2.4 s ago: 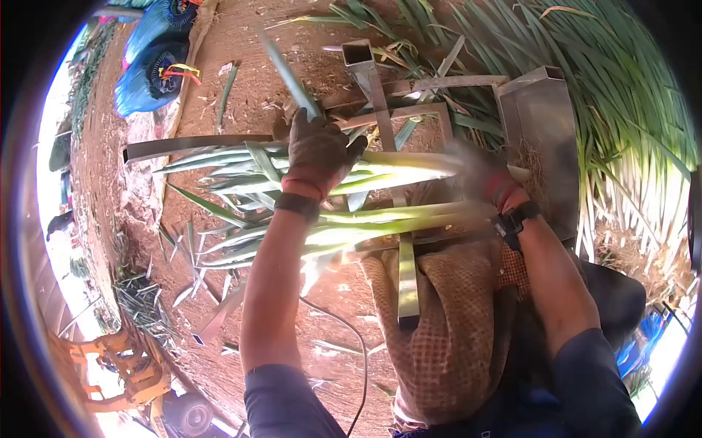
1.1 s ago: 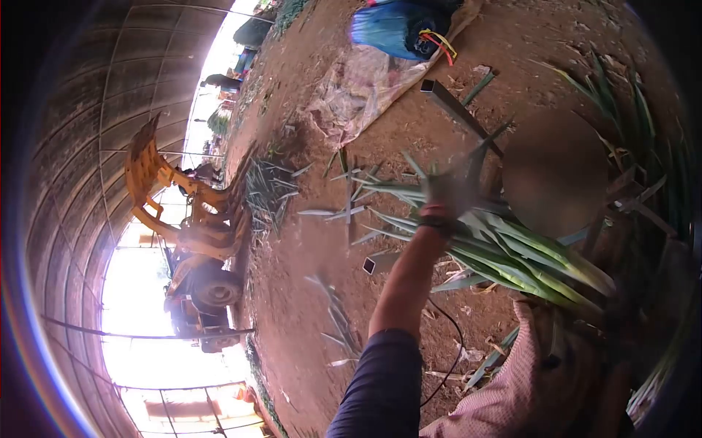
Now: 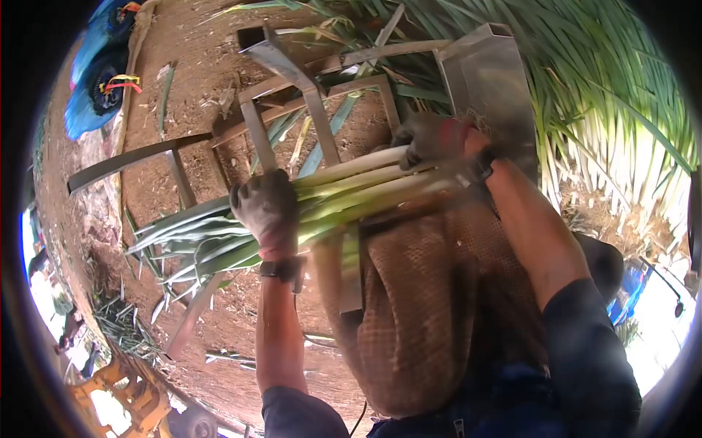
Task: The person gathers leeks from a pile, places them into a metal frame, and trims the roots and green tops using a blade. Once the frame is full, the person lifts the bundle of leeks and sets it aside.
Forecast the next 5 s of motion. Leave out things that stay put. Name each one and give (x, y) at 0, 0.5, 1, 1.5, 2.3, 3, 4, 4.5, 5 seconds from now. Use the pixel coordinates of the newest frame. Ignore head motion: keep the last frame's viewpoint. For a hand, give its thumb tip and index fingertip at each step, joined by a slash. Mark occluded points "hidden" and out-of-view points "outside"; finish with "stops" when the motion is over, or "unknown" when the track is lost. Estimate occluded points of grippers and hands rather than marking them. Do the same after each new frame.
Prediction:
bunch of leeks: (313, 192) (319, 196) (334, 191) stops
bunch of leeks: hidden hidden hidden (562, 151) (520, 140) (517, 144) (636, 310) hidden (297, 154)
left hand: (280, 177)/(276, 181) (278, 172)/(273, 175) (293, 175)/(286, 182) (296, 176)/(281, 180) (293, 195)/(271, 181) (290, 202)/(270, 185) (638, 299)/(641, 289) unknown
right hand: (407, 167)/(399, 149) (416, 177)/(402, 148) (420, 180)/(416, 163) (605, 152)/(600, 141) (560, 200)/(563, 193) (539, 210)/(545, 203) (599, 399)/(610, 367) (637, 358)/(671, 333) (420, 132)/(407, 104)

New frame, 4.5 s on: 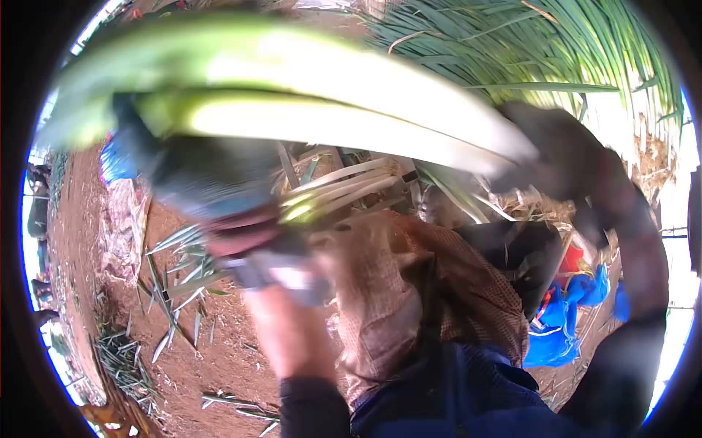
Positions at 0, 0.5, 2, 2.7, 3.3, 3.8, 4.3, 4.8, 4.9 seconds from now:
bunch of leeks: (252, 93) (275, 181) (290, 191) (282, 190) (287, 185) (285, 194) stops
bunch of leeks: hidden hidden hidden hidden hidden hidden (449, 146) (449, 163) (453, 176)
left hand: (142, 101)/(169, 55) (254, 194)/(253, 189) (270, 170)/(260, 173) (266, 169)/(258, 170) (265, 177)/(261, 175) (267, 178)/(262, 183) (243, 194)/(246, 190) (319, 210)/(311, 207) (319, 208)/(312, 205)
right hand: (501, 170)/(497, 119) (341, 159)/(335, 148) (331, 147)/(332, 142) (307, 177)/(310, 170) (310, 153)/(315, 147) (380, 97)/(382, 92) (510, 157)/(511, 155) (490, 192)/(488, 186) (493, 217)/(491, 210)

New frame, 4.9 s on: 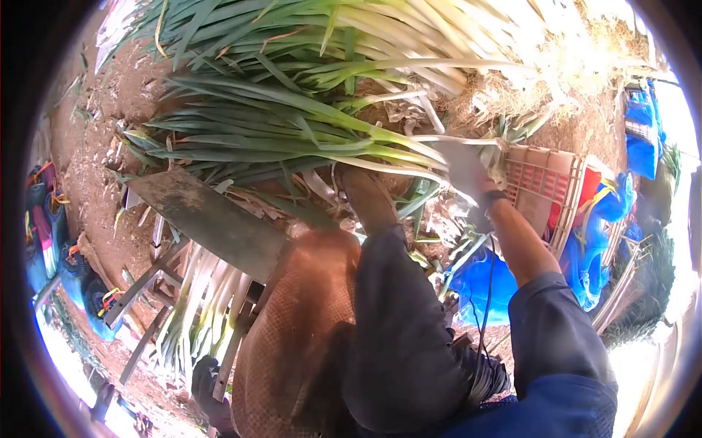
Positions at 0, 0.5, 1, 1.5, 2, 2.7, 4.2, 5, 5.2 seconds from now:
bunch of leeks: (356, 137) (333, 138) outside hidden (155, 306) (190, 276) (146, 355) stops
bunch of leeks: hidden hidden hidden hidden hidden hidden hidden (130, 348) (144, 319)
left hand: (216, 378)/(211, 366) (191, 368)/(190, 357) (208, 380)/(233, 323) unknown
right hand: (448, 160)/(441, 149) (455, 186)/(453, 175) outside outside (176, 244)/(176, 227) (109, 263)/(115, 246) unknown

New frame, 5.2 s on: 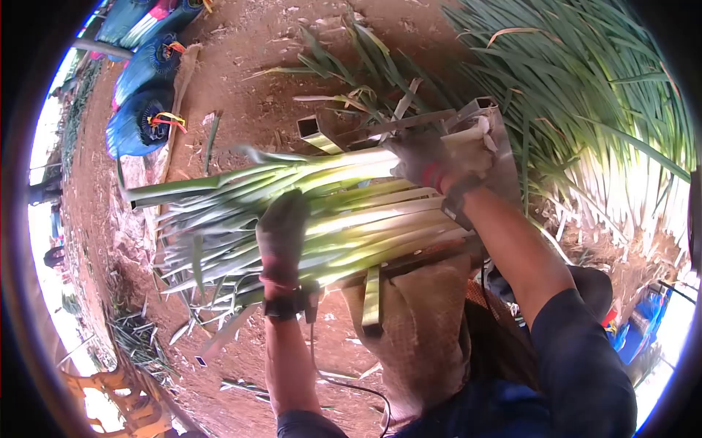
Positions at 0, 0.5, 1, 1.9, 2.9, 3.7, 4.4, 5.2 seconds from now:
bunch of leeks: (307, 175) (329, 177) (302, 184) (304, 189) (334, 174) (325, 172) (325, 172) hidden
bunch of leeks: hidden hidden hidden hidden hidden hidden (636, 243) (352, 281)
left hand: (300, 200)/(300, 194) (324, 157)/(313, 159) (290, 158)/(282, 163) (226, 208)/(219, 213) (300, 181)/(287, 162) unknown
right hand: (398, 164)/(389, 146) (399, 164)/(395, 148) (397, 169)/(395, 147) (400, 161)/(396, 143) (451, 145)/(453, 141) unknown

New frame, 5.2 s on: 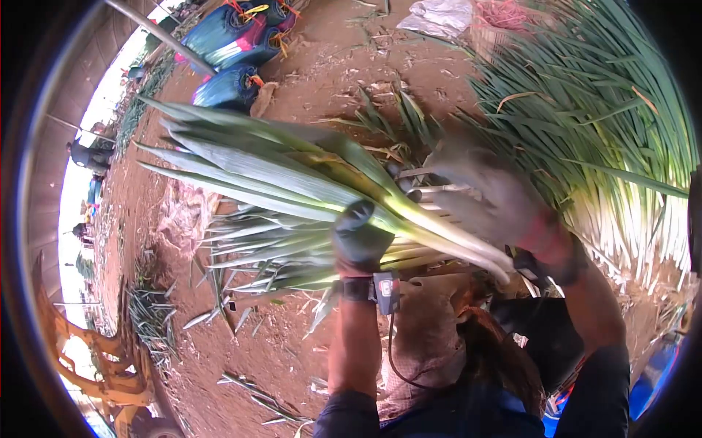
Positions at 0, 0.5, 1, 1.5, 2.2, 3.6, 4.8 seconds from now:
bunch of leeks: (367, 206) (376, 211) (377, 216) (380, 215) (331, 200) (366, 193) (376, 200)
yellowed leek leaf: (346, 170) (351, 157) (424, 174) (434, 65) stops
left hand: (379, 208)/(386, 177) (382, 231)/(389, 217) (375, 209)/(393, 193) (369, 203)/(387, 185) (298, 202)/(301, 189) (353, 202)/(352, 186) (334, 206)/(332, 198)
right hand: (443, 207)/(441, 170) (370, 165)/(379, 157) (482, 187)/(474, 173) (483, 77)/(483, 72) (408, 196)/(391, 169) (437, 185)/(436, 178) (620, 237)/(622, 233)

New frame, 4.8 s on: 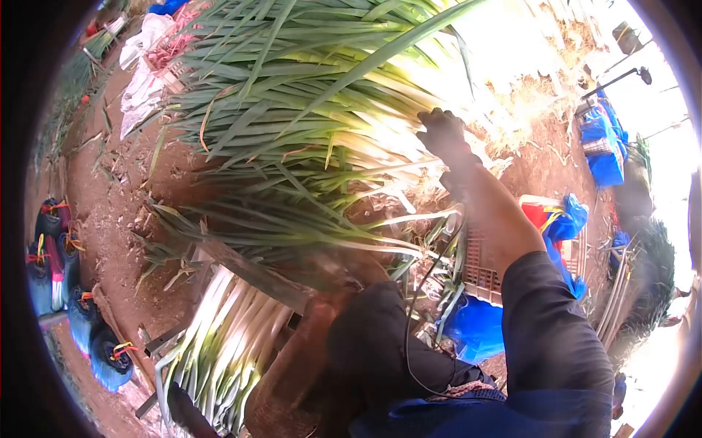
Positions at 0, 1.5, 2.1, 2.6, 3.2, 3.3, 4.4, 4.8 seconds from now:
bunch of leeks: (367, 77) (340, 106) (321, 183) (323, 191) (340, 247) (368, 301) (241, 388) (234, 387)
left hand: (177, 392)/(173, 384) (229, 329)/(224, 313) (354, 244)/(366, 239) (372, 254)/(376, 238) (351, 239)/(358, 228) (320, 253)/(343, 229) (233, 418)/(239, 413) (237, 400)/(230, 393)
right hand: (423, 129)/(423, 122) (413, 173)/(413, 152) (413, 275)/(405, 262) (399, 291)/(400, 270) (433, 359)/(438, 325) (469, 395)/(473, 354) (260, 334)/(254, 330) (247, 334)/(241, 330)

